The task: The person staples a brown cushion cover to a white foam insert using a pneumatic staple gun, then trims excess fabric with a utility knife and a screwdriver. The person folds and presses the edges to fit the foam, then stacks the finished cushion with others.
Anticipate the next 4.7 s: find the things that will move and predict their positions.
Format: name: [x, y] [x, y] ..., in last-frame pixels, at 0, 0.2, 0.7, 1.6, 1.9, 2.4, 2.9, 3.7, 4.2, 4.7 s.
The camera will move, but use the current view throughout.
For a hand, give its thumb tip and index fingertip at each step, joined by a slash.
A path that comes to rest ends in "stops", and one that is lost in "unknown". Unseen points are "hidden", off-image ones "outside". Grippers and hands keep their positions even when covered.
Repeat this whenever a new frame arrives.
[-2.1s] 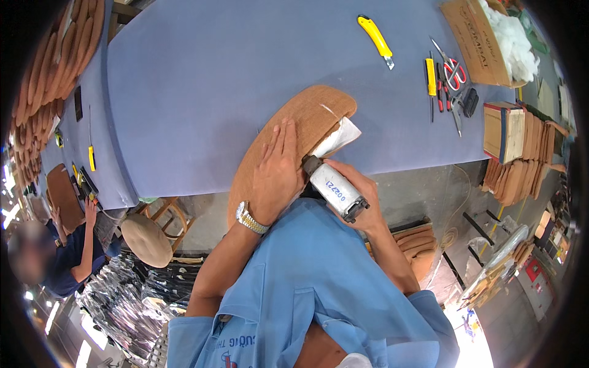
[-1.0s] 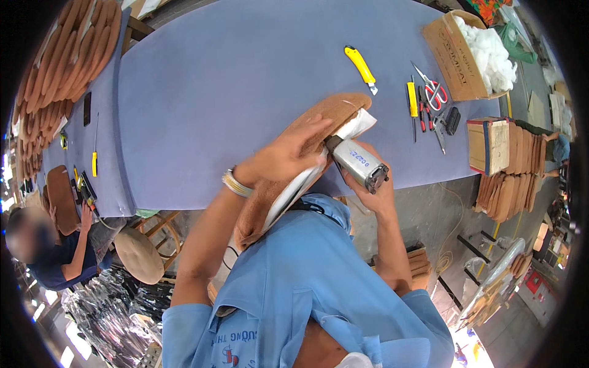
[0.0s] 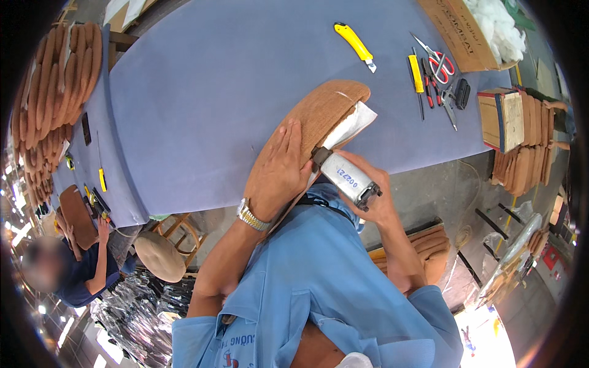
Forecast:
brown fabric cushion: [306, 138] [307, 139] [306, 139] [306, 142] [304, 152] [304, 155] [306, 144] [302, 143] [301, 144] [298, 154]
silver pneumatic staple gun: [347, 178] [348, 179] [345, 185] [340, 189] [339, 185] [338, 184] [334, 195] [330, 201] [328, 205] [325, 198]
left hand: [311, 162]/[294, 121] [307, 166]/[295, 123] [306, 165]/[296, 120] [314, 167]/[298, 121] [313, 177]/[309, 120] [290, 160]/[288, 131] [299, 179]/[283, 138] [295, 180]/[284, 139] [291, 183]/[282, 138] [298, 182]/[289, 134]
right hand: [339, 188]/[338, 151] [340, 190]/[338, 152] [334, 196]/[335, 158] [332, 199]/[329, 162] [329, 196]/[328, 160] [326, 194]/[327, 159] [324, 207]/[326, 167] [320, 215]/[319, 173] [319, 215]/[319, 177] [314, 207]/[313, 174]

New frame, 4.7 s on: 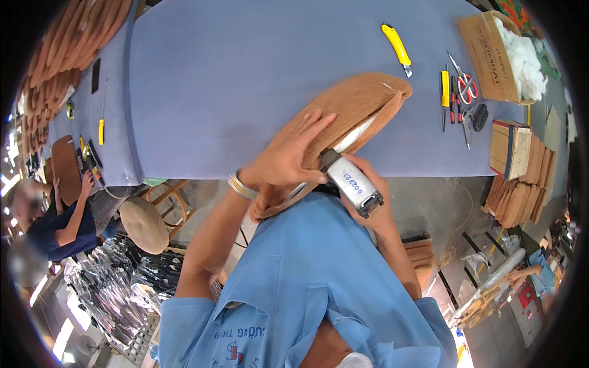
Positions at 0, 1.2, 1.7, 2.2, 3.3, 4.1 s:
silver pneumatic staple gun: [352, 182] [344, 189] [342, 193] [338, 200] [348, 178] [331, 195]
left hand: [326, 161]/[326, 112] [311, 169]/[304, 124] [308, 169]/[305, 125] [304, 169]/[305, 126] [299, 140]/[307, 117] [297, 172]/[292, 130]
right hand: [339, 190]/[344, 156] [335, 199]/[339, 162] [331, 204]/[336, 167] [329, 209]/[334, 171] [335, 190]/[339, 161] [321, 206]/[328, 169]

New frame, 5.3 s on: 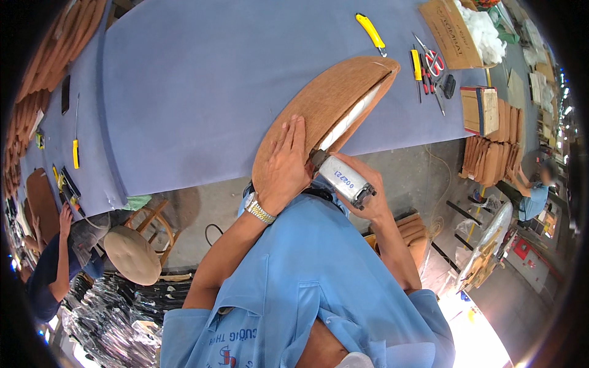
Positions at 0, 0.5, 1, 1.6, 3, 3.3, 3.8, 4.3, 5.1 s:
silver pneumatic staple gun: [343, 178] [339, 172] [337, 170] [335, 182] [326, 198] [327, 188] [323, 188] [320, 197] [313, 199]
left hand: [309, 162]/[298, 118] [304, 156]/[301, 112] [306, 164]/[292, 124] [300, 170]/[285, 129] [294, 176]/[287, 130] [299, 182]/[294, 122] [288, 180]/[276, 136] [288, 183]/[275, 140] [279, 184]/[271, 140]
right hand: [333, 192]/[334, 153] [332, 187]/[329, 151] [329, 185]/[328, 148] [326, 202]/[325, 156] [320, 210]/[317, 172] [319, 202]/[317, 164] [315, 199]/[316, 165] [314, 209]/[313, 171] [307, 213]/[304, 173]

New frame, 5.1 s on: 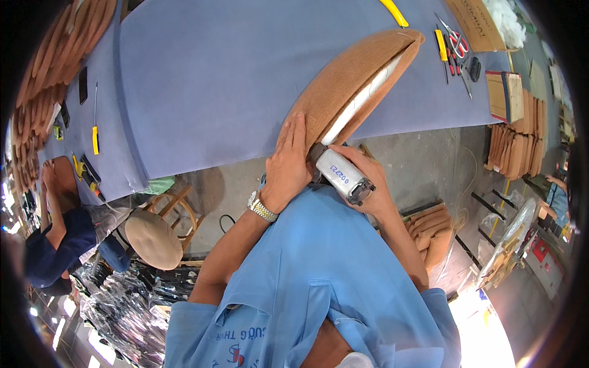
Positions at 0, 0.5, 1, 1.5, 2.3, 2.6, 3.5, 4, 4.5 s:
brown fabric cushion: [347, 92] [346, 90] [347, 89] [333, 87] [345, 88] [346, 88] [345, 97] [345, 86] [329, 84]
silver pneumatic staple gun: [342, 174] [334, 176] [334, 180] [318, 170] [322, 182] [325, 184] [327, 193] [386, 151] [405, 85]
left hand: [306, 160]/[297, 114] [302, 162]/[289, 117] [296, 163]/[299, 124] [296, 157]/[288, 120] [296, 160]/[292, 127] [304, 163]/[295, 130] [302, 165]/[291, 136] [293, 156]/[283, 127] [297, 147]/[287, 116]
right hand: [335, 190]/[333, 146] [328, 185]/[330, 142] [327, 190]/[326, 149] [324, 176]/[319, 139] [325, 186]/[320, 148] [328, 190]/[323, 153] [319, 207]/[316, 163] [364, 150]/[369, 118] [327, 79]/[338, 64]

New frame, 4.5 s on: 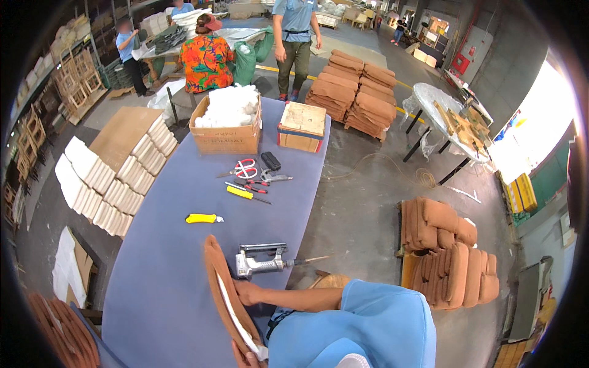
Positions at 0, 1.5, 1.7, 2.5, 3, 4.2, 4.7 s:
brown fabric cushion: [230, 302] [184, 301] [183, 302] [213, 327] [205, 315] [187, 302] [183, 306]
yellow utility knife: [202, 218] [202, 218] [202, 218] [202, 218] [206, 217] [166, 264] [162, 272]
left hand: [250, 351]/[232, 340] [200, 315]/[193, 315] [200, 316]/[193, 315] [216, 351]/[228, 358] [183, 312]/[189, 317] [165, 314]/[160, 311] [147, 293]/[142, 296]
right hand: [229, 297]/[226, 281] [172, 288]/[182, 287] [169, 290]/[176, 290] [182, 316]/[174, 314] [220, 223]/[219, 212] [158, 273]/[155, 264] [154, 277]/[152, 270]

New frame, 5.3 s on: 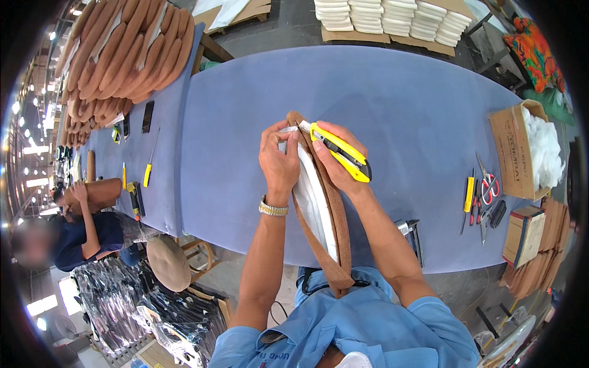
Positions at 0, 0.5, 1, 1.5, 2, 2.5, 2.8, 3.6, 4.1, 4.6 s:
yellow utility knife: [340, 153] [328, 154] [325, 161] [322, 166] [338, 187] [346, 217] [357, 199] [336, 172] [341, 195] [346, 173]
left hand: [295, 134]/[291, 137] [297, 133]/[293, 135] [294, 131]/[291, 134] [291, 131]/[287, 135] [287, 129]/[288, 134] [281, 130]/[285, 129] [288, 130]/[290, 133] [286, 127]/[288, 131] [290, 126]/[287, 127] [278, 123]/[281, 127]
right hand: [317, 142]/[321, 125] [312, 144]/[312, 127] [310, 149]/[310, 133] [308, 155]/[308, 140] [320, 175]/[321, 160] [328, 200]/[331, 185] [335, 184]/[337, 168] [318, 162]/[318, 147] [323, 182]/[324, 166] [322, 161]/[324, 147]

